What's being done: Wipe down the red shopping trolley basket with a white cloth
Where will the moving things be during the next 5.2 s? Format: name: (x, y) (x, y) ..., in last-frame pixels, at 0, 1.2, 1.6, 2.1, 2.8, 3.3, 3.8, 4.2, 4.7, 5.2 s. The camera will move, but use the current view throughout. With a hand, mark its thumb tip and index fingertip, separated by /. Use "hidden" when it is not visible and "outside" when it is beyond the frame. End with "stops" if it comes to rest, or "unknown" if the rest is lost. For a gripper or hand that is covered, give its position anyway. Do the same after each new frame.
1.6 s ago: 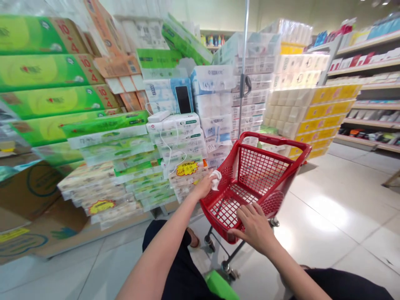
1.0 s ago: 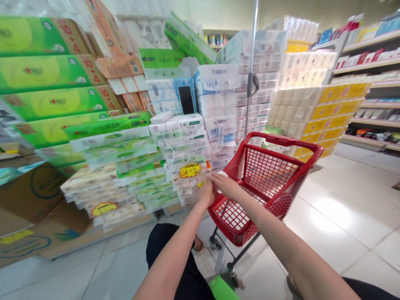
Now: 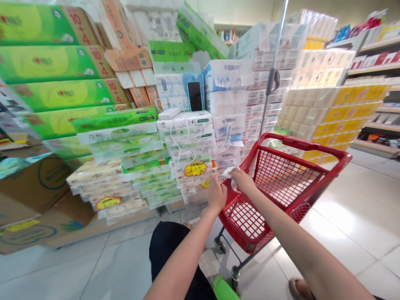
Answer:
red shopping trolley: (275, 192) (286, 195) (283, 192) (279, 189) (278, 190) (274, 189) (270, 182) stops
white cloth: (230, 176) (243, 230) (270, 238) (274, 235) (277, 227) (289, 193) (266, 193) (246, 195) (291, 181) (255, 192)
left hand: (222, 186)/(221, 176) (242, 191)/(242, 185) (248, 227)/(247, 213) (255, 224)/(247, 213) (248, 221)/(237, 210) (243, 216)/(235, 205) (245, 221)/(243, 206) (239, 207)/(238, 206) (238, 204)/(232, 201) (237, 203)/(232, 200)
right hand: (235, 177)/(228, 174) (243, 240)/(245, 236) (283, 239)/(274, 224) (275, 235)/(278, 229) (288, 236)/(280, 225) (296, 196)/(291, 192) (264, 199)/(263, 194) (244, 201)/(243, 198) (289, 186)/(287, 182) (254, 198)/(250, 192)

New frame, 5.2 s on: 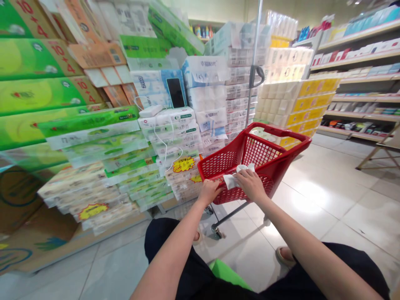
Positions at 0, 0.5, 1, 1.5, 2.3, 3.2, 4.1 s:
white cloth: (238, 176) (277, 158) (243, 186) (260, 183) (255, 180) (273, 175) (224, 188)
left hand: (224, 189)/(219, 187) (226, 189)/(220, 188) (226, 190)/(221, 188) (227, 190)/(222, 189) (226, 191)/(222, 179) (224, 189)/(220, 182) (218, 191)/(219, 182)
right hand: (237, 181)/(234, 177) (281, 154)/(284, 144) (242, 183)/(237, 173) (259, 174)/(254, 165) (256, 182)/(248, 169) (279, 172)/(270, 159) (234, 199)/(219, 186)

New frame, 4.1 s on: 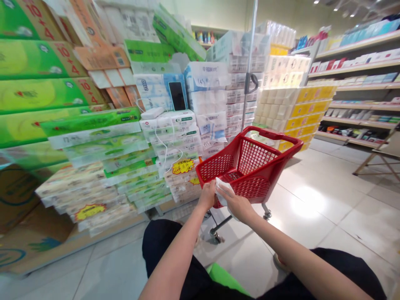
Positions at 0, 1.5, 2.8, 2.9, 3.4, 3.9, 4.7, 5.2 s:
red shopping trolley: (246, 170) (242, 173) (238, 174) (238, 174) (239, 173) (239, 173) (242, 173) (246, 173)
white cloth: (223, 191) (253, 183) (257, 181) (261, 178) (256, 181) (245, 185) (247, 187) (243, 190)
left hand: (216, 193)/(218, 185) (225, 192)/(227, 180) (226, 195)/(227, 180) (227, 195)/(228, 180) (229, 196)/(229, 180) (223, 194)/(228, 180) (220, 196)/(215, 194) (222, 196)/(217, 194)
right hand: (232, 202)/(218, 188) (259, 186)/(250, 171) (261, 183)/(252, 168) (264, 179)/(257, 165) (259, 182)/(251, 168) (251, 187)/(242, 173) (249, 189)/(243, 174) (250, 194)/(240, 179)

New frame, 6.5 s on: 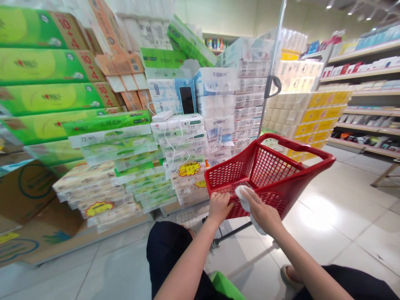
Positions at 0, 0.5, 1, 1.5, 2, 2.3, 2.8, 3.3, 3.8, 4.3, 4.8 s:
red shopping trolley: (262, 181) (264, 181) (259, 181) (259, 182) (257, 187) (248, 190) (237, 185) (232, 185) stops
white cloth: (247, 203) (241, 205) (271, 195) (264, 196) (286, 195) (288, 194) (271, 191) (253, 192) (269, 187) (275, 185) (274, 184)
left hand: (234, 203)/(229, 200) (234, 202)/(231, 200) (228, 198)/(225, 194) (249, 205)/(247, 185) (246, 212)/(247, 194) (239, 210)/(236, 196) (248, 200)/(249, 188) (243, 199)/(243, 186) stops
right hand: (256, 208)/(244, 191) (249, 211)/(238, 194) (276, 198)/(267, 182) (273, 199)/(261, 183) (294, 201)/(283, 182) (293, 203)/(285, 183) (279, 199)/(268, 181) (261, 199)/(249, 183) (270, 192)/(261, 175) (279, 189)/(270, 171) (280, 190)/(271, 172)

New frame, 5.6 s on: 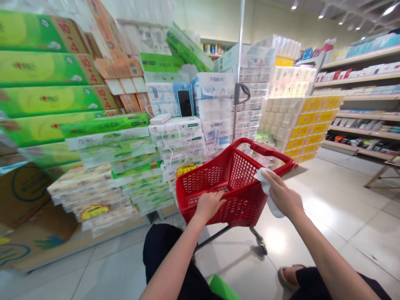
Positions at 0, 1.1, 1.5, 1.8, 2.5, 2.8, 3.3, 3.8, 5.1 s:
red shopping trolley: (231, 186) (234, 183) (235, 182) (235, 182) (237, 182) (241, 182) (245, 182) (248, 181) (256, 181)
white cloth: (266, 185) (238, 197) (259, 187) (239, 196) (231, 204) (252, 197) (233, 214) (237, 218) (246, 220)
left hand: (225, 200)/(222, 194) (225, 200)/(219, 198) (228, 200)/(221, 198) (228, 200)/(223, 197) (222, 208)/(218, 200) (222, 218)/(215, 212) (231, 223)/(225, 214) (225, 217)/(224, 211) (255, 230)/(247, 211)
right hand: (273, 187)/(264, 172) (245, 201)/(236, 186) (263, 190)/(255, 175) (248, 201)/(237, 186) (239, 208)/(228, 194) (257, 199)/(248, 183) (242, 224)/(230, 205) (243, 227)/(232, 206) (259, 223)/(259, 202)

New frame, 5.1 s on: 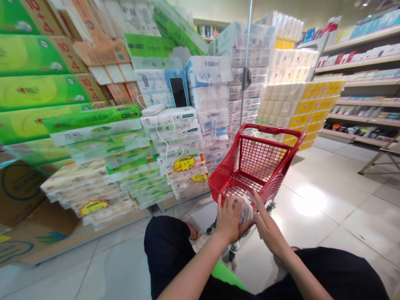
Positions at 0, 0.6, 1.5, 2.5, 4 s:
red shopping trolley: (254, 172) (254, 172) (259, 178) (254, 176) (262, 185)
white cloth: (244, 210) (217, 192) (211, 197) (228, 214) (236, 223)
left hand: (253, 219)/(245, 202) (218, 197)/(224, 190) (230, 208)/(233, 207) (240, 216)/(240, 211) (245, 225)/(242, 217)
right hand: (256, 212)/(257, 192) (250, 212)/(246, 199) (243, 215)/(244, 215) (254, 212)/(251, 215) (274, 226)/(272, 229)

